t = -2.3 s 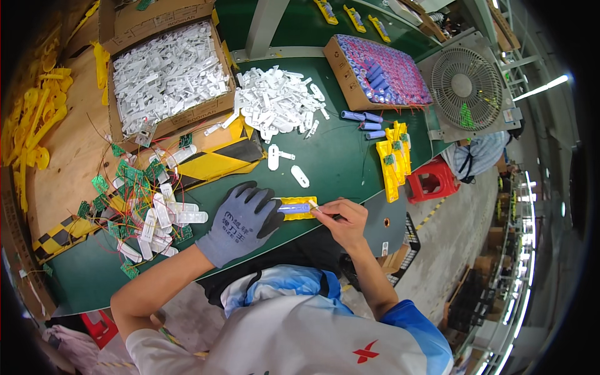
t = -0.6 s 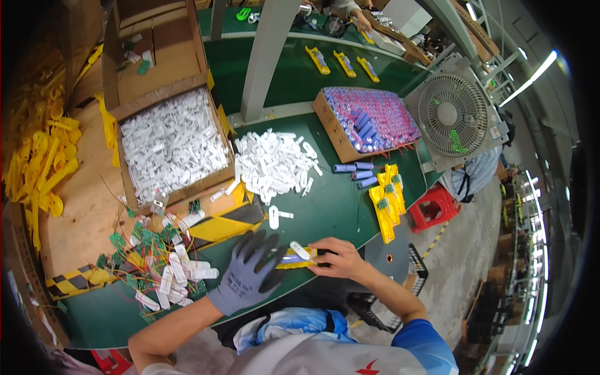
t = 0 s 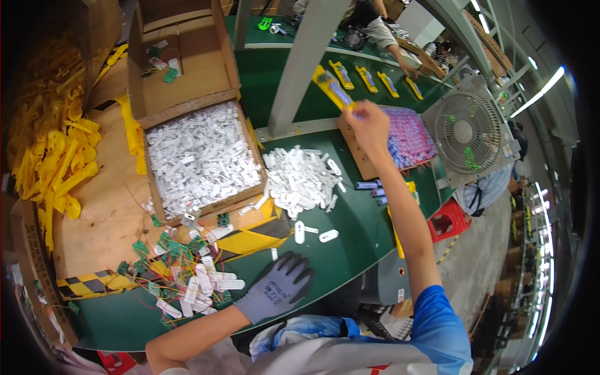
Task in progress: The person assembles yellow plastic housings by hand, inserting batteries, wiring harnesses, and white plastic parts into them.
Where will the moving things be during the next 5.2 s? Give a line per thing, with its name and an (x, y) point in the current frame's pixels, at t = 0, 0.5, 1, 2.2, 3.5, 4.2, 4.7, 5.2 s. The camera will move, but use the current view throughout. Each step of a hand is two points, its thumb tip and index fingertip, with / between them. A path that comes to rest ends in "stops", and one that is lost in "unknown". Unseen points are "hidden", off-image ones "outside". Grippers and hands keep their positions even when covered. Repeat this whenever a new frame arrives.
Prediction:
yellow plastic housing: (333, 89) (320, 72) (330, 77) stops
yellow plastic housing: (397, 234) (397, 234) (402, 230) (325, 281) (312, 263) stops
small white plastic part: (311, 230) (311, 230) (311, 230) (311, 230) (311, 230) (327, 231) (332, 255) (330, 254)
left hand: (305, 291)/(311, 272) (301, 303)/(310, 281) (292, 290)/(304, 272) (321, 289)/(328, 281) (296, 279)/(299, 269) stops
right hand: (345, 113)/(354, 113) (303, 88)/(314, 83) (401, 245)/(411, 247) (332, 291)/(341, 276) (336, 251)/(331, 238) (330, 238)/(332, 230) (343, 269)/(339, 260) (344, 273)/(335, 262)

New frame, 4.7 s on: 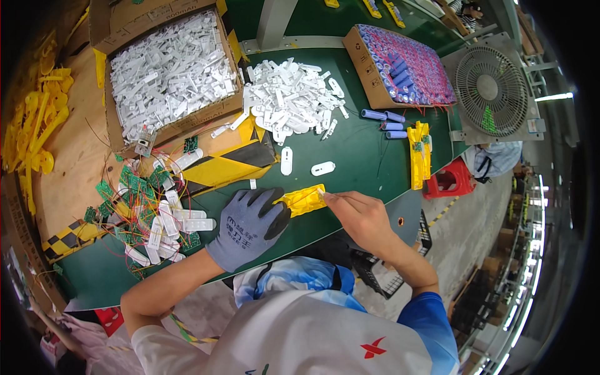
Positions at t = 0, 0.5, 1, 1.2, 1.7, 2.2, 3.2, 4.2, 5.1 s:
yellow plastic housing: (297, 202) (294, 202) (299, 203) (296, 204) (292, 208) (289, 208) (282, 216) outside outside
purple battery with wires: (396, 135) (396, 135) (395, 136) (385, 138) (306, 205) (300, 205) (296, 212) hidden outside
left hand: (281, 220)/(282, 206) (281, 221)/(281, 210) (281, 217)/(279, 209) (280, 217)/(278, 210) (281, 219)/(281, 206) (282, 224)/(282, 202) (289, 233)/(283, 208) (291, 243)/(299, 219) (274, 244)/(285, 216)
right hand: (334, 211)/(330, 199) (336, 217)/(325, 202) (395, 143)/(395, 126) (387, 145)/(382, 127) (314, 203)/(315, 192) (308, 208)/(308, 197) (309, 216)/(302, 206) outside (295, 9)/outside

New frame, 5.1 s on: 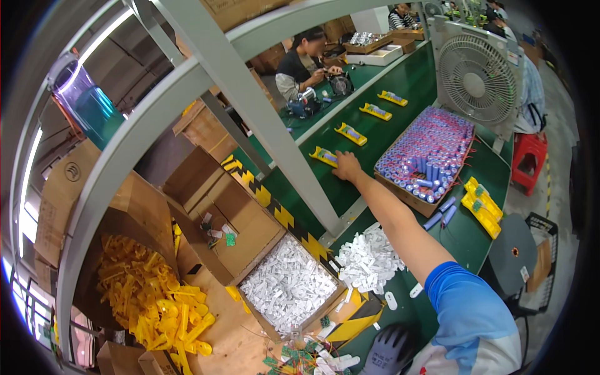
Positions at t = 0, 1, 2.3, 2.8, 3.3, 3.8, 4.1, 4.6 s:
yellow plastic housing: (325, 157) (347, 151) stops
yellow plastic housing: (481, 216) (479, 216) (446, 303) (433, 315) (422, 318) stops
purple battery with wires: (327, 156) (347, 149) stops
small white plastic part: hidden hidden hidden hidden (405, 247) (440, 272) (439, 307) (443, 304)
left hand: (408, 351)/(409, 330) (406, 342)/(410, 327) (430, 315)/(431, 304) (411, 326)/(409, 321) (410, 332)/(408, 328) stops
right hand: (334, 172)/(338, 151) (482, 235)/(487, 226) (447, 312)/(443, 280) (444, 313)/(434, 295) (408, 252)/(407, 247) (444, 273)/(446, 271) (447, 312)/(450, 311) (453, 313)/(448, 309)

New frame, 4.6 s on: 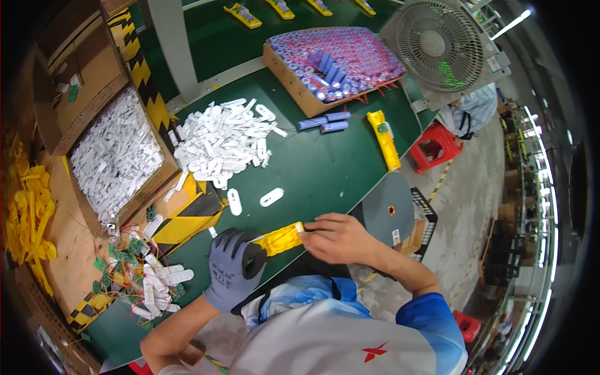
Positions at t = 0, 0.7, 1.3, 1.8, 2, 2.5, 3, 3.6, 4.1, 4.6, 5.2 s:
yellow plastic housing: (276, 242) (275, 239) (278, 237) (282, 235) (281, 236) (277, 239) (282, 240) (265, 239) (259, 240) (261, 242) (269, 244)
purple battery with wires: (335, 127) (321, 147) (297, 206) (295, 211) (295, 210) (277, 241) (284, 240) (269, 241) (265, 241) (269, 244) (276, 246)
small white plastic part: (300, 229) (297, 233) (295, 234) (296, 234) (295, 234) hidden hidden (288, 234) (285, 235) (287, 237) (289, 241)
small white plastic part: hidden hidden hidden hidden hidden hidden hidden hidden (271, 158) (277, 161) (327, 202)
left hand: (260, 257)/(257, 248) (261, 255)/(256, 247) (264, 255)/(257, 248) (266, 254)/(258, 243) (265, 255)/(255, 240) (263, 259)/(255, 246) (271, 264)/(258, 240) (256, 258)/(253, 237) (260, 259)/(260, 235) (260, 260)/(261, 239) (269, 265)/(266, 240)
right hand: (311, 245)/(306, 238) (327, 151)/(323, 140) (310, 205)/(296, 194) (308, 216)/(301, 207) (304, 220)/(296, 212) (288, 242)/(277, 237) (288, 249)/(274, 244) (284, 191)/(279, 177) (273, 163)/(272, 154) (280, 170)/(275, 163) (333, 202)/(331, 194)

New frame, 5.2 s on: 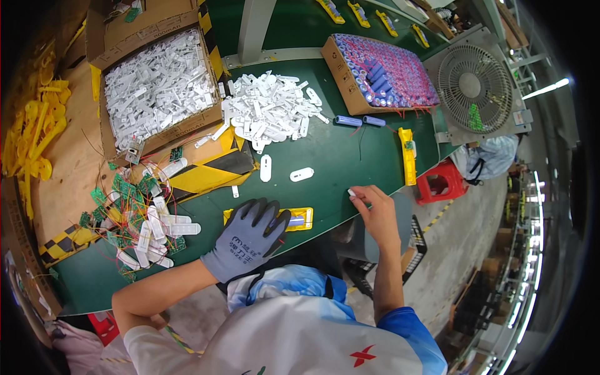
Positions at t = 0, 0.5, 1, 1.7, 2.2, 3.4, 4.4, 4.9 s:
yellow plastic housing: (284, 219) (275, 214) (329, 102) (282, 6) (311, 6) stops
yellow plastic housing: (408, 156) (408, 156) (408, 156) (401, 159) (402, 153) (296, 203) (299, 205) (299, 208)
purple battery with wires: (293, 221) (289, 216) (333, 101) (320, 30) (314, 4) stops
small white plastic part: (309, 218) (305, 215) (362, 112) hidden hidden hidden hidden hidden
small white plastic part: (352, 193) (327, 169) (330, 167) (335, 165) (335, 165) (335, 165) (332, 183) (324, 208)
left hand: (281, 238)/(287, 211) (271, 236)/(282, 209) (318, 120)/(354, 58) (277, 6)/(290, 7) (360, 25)/outside (280, 214)/(282, 205) (286, 215)/(289, 204) (291, 222)/(291, 204)
right hand: (356, 196)/(356, 187) (327, 170)/(329, 160) (317, 176)/(320, 164) (384, 182)/(409, 170) (391, 171)/(416, 164) (302, 218)/(317, 161) (329, 190)/(332, 182) (328, 204)/(326, 200)

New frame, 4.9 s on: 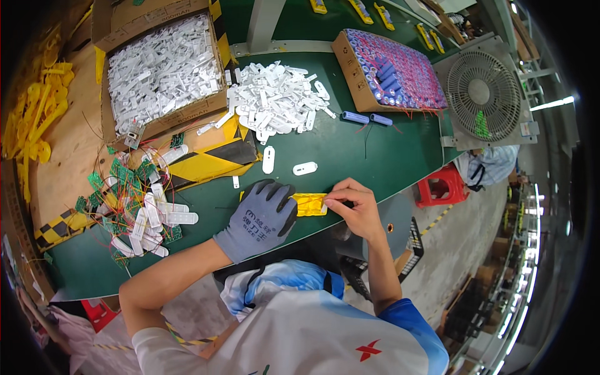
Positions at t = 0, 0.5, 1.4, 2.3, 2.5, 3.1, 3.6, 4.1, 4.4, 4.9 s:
yellow plastic housing: (299, 204) (299, 202) (298, 201) (297, 201) (296, 201) (294, 201) (293, 203) (284, 201) (303, 198) (302, 198)
purple battery with wires: (354, 117) (354, 117) (345, 127) (312, 200) (311, 200) (305, 201) (299, 203) stops
small white plastic part: (324, 206) (324, 202) (325, 202) hidden hidden hidden hidden hidden (324, 198) (313, 198)
left hand: (290, 219)/(291, 200) (291, 214)/(293, 195) (290, 211)/(290, 194) (288, 210)/(289, 196) (287, 209)/(289, 195) (278, 208)/(277, 200) (275, 213)/(280, 200) (273, 217)/(280, 191) (275, 208)/(286, 189) (271, 202)/(283, 191)
right hand: (329, 202)/(327, 198) (325, 198)/(321, 175) (344, 132)/(343, 118) (312, 209)/(317, 197) (312, 209)/(315, 194) (309, 208)/(309, 194) (306, 210)/(302, 200) (301, 210)/(298, 195) (313, 209)/(322, 185) (320, 203)/(319, 195)

